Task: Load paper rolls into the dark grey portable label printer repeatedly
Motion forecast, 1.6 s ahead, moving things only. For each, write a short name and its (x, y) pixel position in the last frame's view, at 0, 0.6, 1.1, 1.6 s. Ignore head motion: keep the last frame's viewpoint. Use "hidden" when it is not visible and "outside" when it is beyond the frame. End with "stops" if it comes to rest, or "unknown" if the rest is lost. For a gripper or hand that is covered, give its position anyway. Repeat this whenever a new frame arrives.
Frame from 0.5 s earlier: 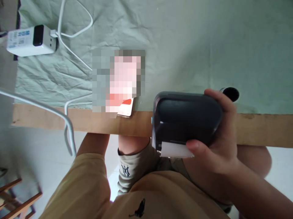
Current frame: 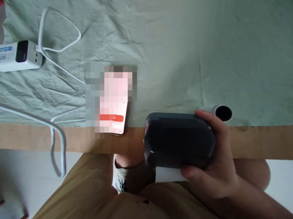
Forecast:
dark grey portable label printer: (179, 143) (181, 153) (178, 168) (175, 192)

